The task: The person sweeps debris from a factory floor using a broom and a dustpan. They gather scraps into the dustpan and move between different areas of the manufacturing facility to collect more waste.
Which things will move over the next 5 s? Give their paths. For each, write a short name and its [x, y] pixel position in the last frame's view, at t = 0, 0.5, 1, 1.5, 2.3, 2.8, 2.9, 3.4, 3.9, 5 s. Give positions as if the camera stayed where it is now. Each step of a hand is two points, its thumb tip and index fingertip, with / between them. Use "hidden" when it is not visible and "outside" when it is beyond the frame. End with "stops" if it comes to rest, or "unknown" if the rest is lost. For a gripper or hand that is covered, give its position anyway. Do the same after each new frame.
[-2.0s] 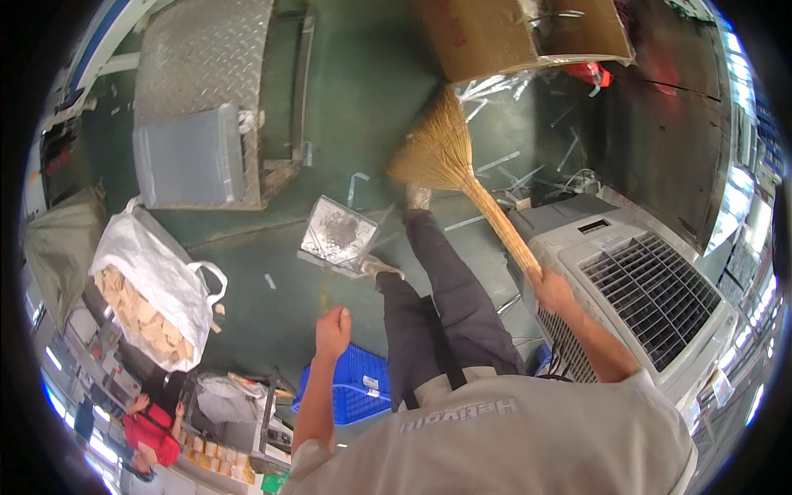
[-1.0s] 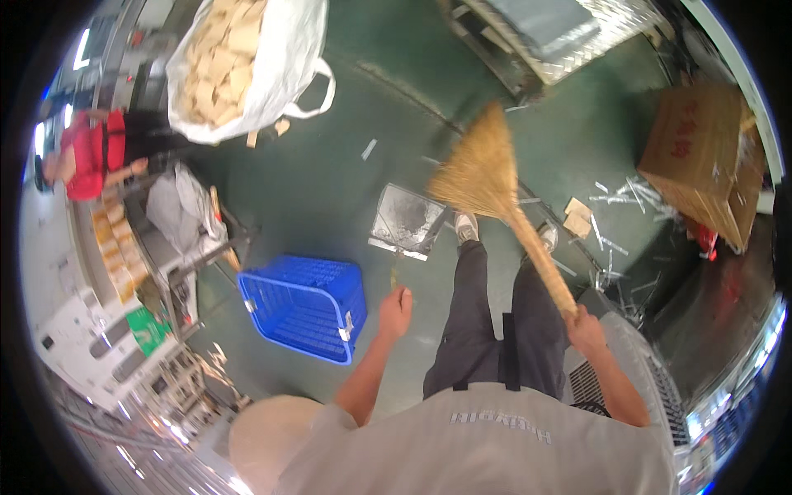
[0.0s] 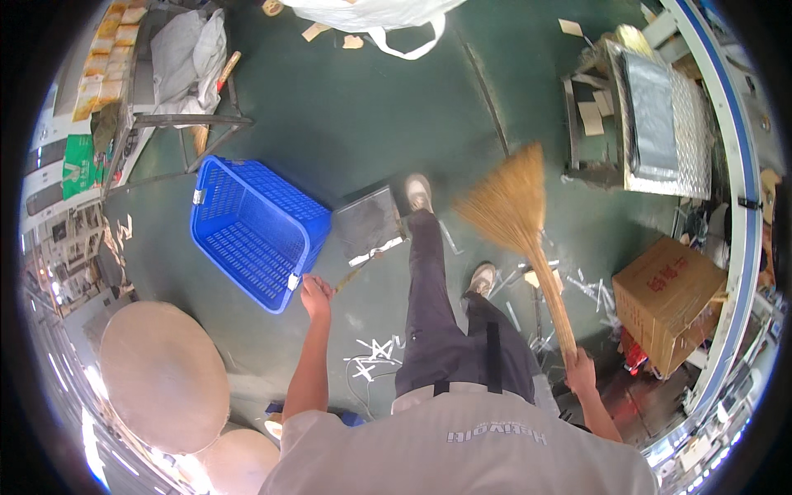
straw broom: [522, 233] [295, 56] [454, 162] [552, 21] [534, 128] [531, 298] [539, 313] [591, 311] [627, 357] [583, 380]
long-handled metal dustpan: [369, 228] [349, 167] [346, 168] [388, 130] [434, 129] [404, 154] [408, 159] [542, 214] [604, 293] [621, 292]
left hand: [307, 276]/[318, 289] [301, 238]/[312, 249] [296, 212]/[303, 223] [306, 156]/[311, 172] [327, 109]/[329, 126] [343, 107]/[336, 125] [362, 109]/[353, 125] [532, 155]/[517, 168] [635, 239]/[625, 246] [646, 268]/[640, 267]
right hand: [569, 351]/[572, 355] [345, 75]/[350, 71] [504, 262]/[512, 271] [569, 84]/[566, 96] [521, 234]/[517, 252] [497, 376]/[492, 385] [497, 395]/[486, 402] [544, 347]/[525, 349] [594, 379]/[584, 381] [566, 397]/[561, 390]

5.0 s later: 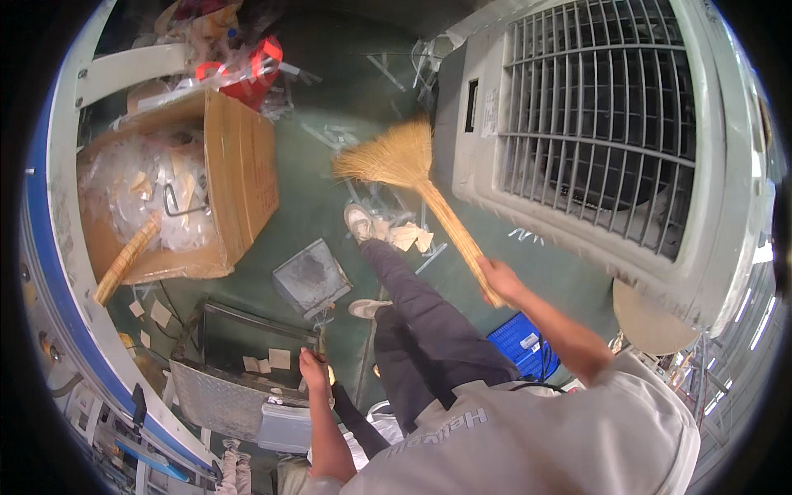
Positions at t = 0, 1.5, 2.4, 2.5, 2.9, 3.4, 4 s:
straw broom: [416, 176] [395, 161] [348, 109] [322, 103] [356, 156] [375, 185] [385, 265]
long-handled metal dustpan: [312, 281] [305, 244] [299, 247] [299, 245] [300, 254] [310, 270] [348, 331]
left hand: [301, 348]/[315, 355] [301, 319]/[314, 328] [302, 316]/[315, 325] [303, 318]/[315, 327] [307, 323]/[319, 332] [314, 343]/[328, 351] [344, 373]/[354, 380]
right hand: [478, 252]/[476, 271] [426, 246]/[409, 270] [401, 198]/[398, 222] [363, 176]/[372, 192] [463, 231]/[477, 242] [451, 246]/[464, 245] [456, 314]/[459, 306]

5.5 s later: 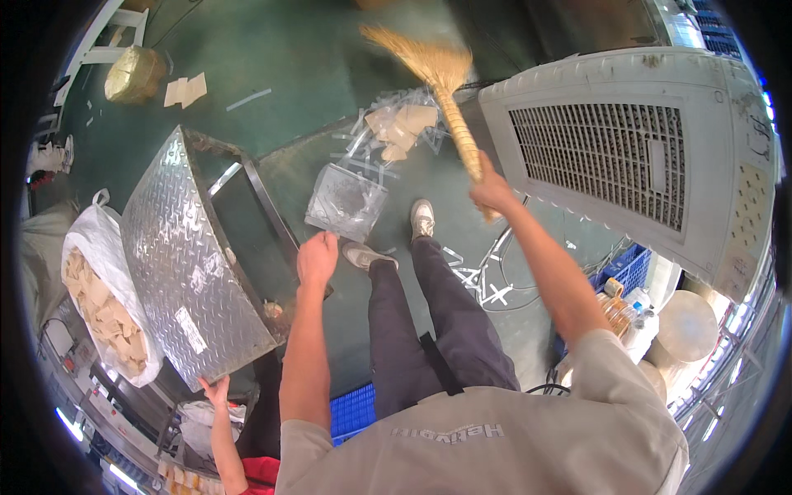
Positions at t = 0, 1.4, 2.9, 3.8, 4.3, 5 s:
straw broom: [442, 84] [467, 167] [458, 318] [467, 267] [373, 257] [321, 158]
long-handled metal dustpan: [345, 204] [376, 150] [405, 181] [384, 166] [365, 128] [397, 131]
left hand: [329, 231]/[328, 240] [351, 174]/[340, 180] [378, 150]/[362, 142] [359, 124]/[346, 117] [358, 96]/[348, 88] [360, 138]/[354, 125]
right hand: [475, 196]/[484, 158] [501, 299]/[504, 266] [375, 381]/[397, 372] [394, 286]/[416, 292] [265, 349]/[304, 337] [203, 188]/[237, 197]

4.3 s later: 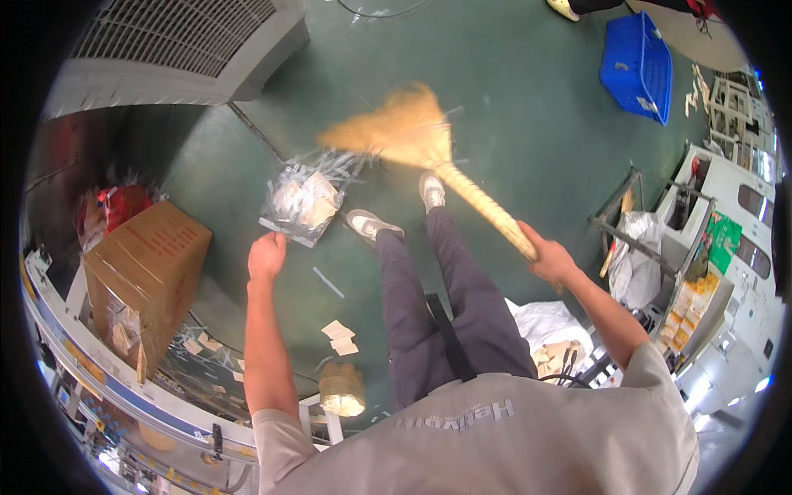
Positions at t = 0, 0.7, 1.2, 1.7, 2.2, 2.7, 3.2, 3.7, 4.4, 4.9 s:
straw broom: [427, 151] [344, 234] [321, 266] [140, 408] [75, 351] [73, 303] [75, 289] [68, 269] [121, 252] [198, 190]
long-handled metal dustpan: [302, 207] [289, 180] [223, 281] hidden [111, 373] [103, 350] [93, 355] [76, 400] [187, 396] [271, 317]
left hand: [276, 233]/[276, 241] [311, 215]/[303, 221] [263, 330]/[264, 329] unknown
right hand: [536, 263]/[524, 221] [397, 339]/[400, 299] [484, 323]/[451, 270] [296, 452]/[199, 373] [114, 314]/[89, 313] [135, 228]/[103, 217] [154, 164]/[111, 181] [160, 156]/[116, 153] [181, 51]/[135, 83] [341, 25]/[299, 40]

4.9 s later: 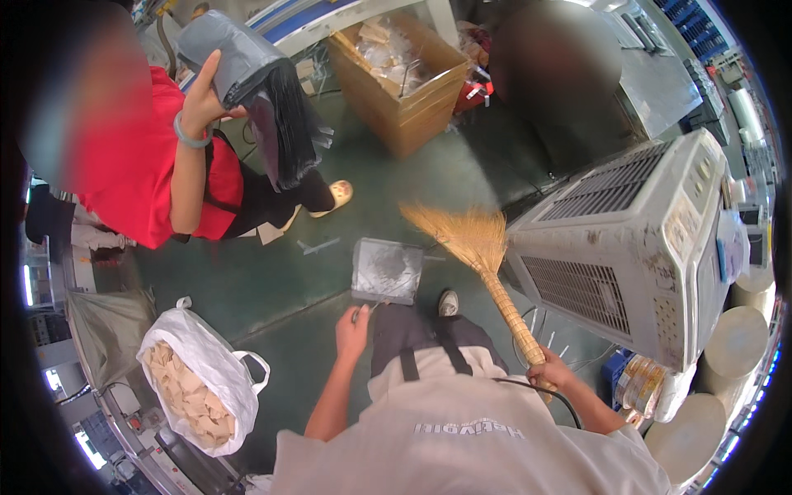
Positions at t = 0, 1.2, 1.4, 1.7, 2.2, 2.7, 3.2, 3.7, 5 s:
straw broom: [483, 257] [551, 455] [554, 458] [601, 420] [665, 344] [715, 238] [707, 186] [699, 104] outside
long-handled metal dustpan: [386, 272] [562, 381] [607, 374] [652, 345] [688, 264] [712, 192] [715, 144] [696, 81] [613, 3]
left hand: [365, 307]/[363, 317] [561, 363]/[552, 369] [607, 351]/[599, 358] [649, 325]/[644, 331] [692, 256]/[684, 257] [713, 188]/[708, 189] [712, 130]/[710, 133] [693, 78]/[693, 81] outside
right hand: [530, 375]/[530, 348] [530, 473]/[523, 472] [542, 468]/[537, 469] [593, 439]/[589, 439] [654, 372]/[651, 374] [714, 265]/[711, 267] [715, 214]/[713, 218] [714, 134]/[713, 136] [641, 1]/[642, 4]

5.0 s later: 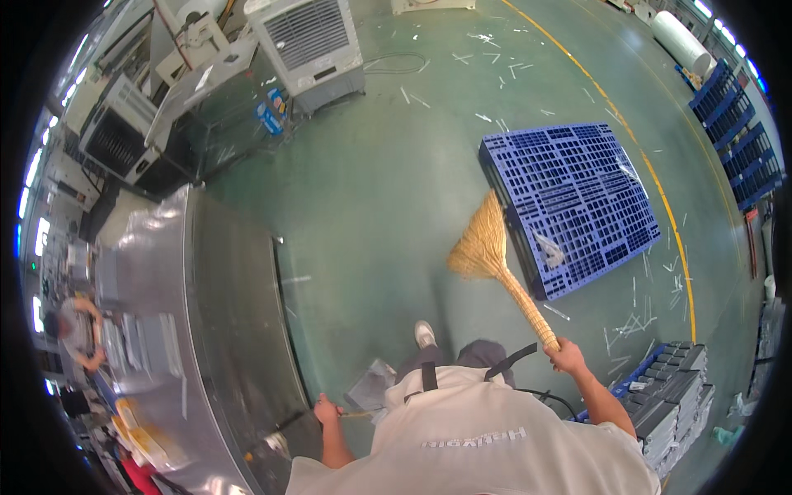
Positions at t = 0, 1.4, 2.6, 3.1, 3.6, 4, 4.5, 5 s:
straw broom: [495, 262] [441, 87] [402, 41] [482, 29] [370, 22] [384, 34] [416, 19] [439, 22]
long-handled metal dustpan: [371, 389] [418, 112] [403, 75] [398, 61] [391, 48] [384, 48] [379, 49] [386, 41]
left hand: [321, 393]/[329, 400] [370, 91]/[375, 91] [379, 70]/[383, 70] [380, 58]/[384, 57] [384, 49]/[389, 48] [378, 42]/[383, 40] [376, 45]/[381, 44] [377, 32]/[379, 30]
right hand: [547, 349]/[552, 349] [483, 92]/[490, 97] [437, 41]/[444, 45] [503, 18]/[512, 19] [404, 17]/[406, 19] [415, 18]/[422, 20] outside [464, 3]/[470, 3]

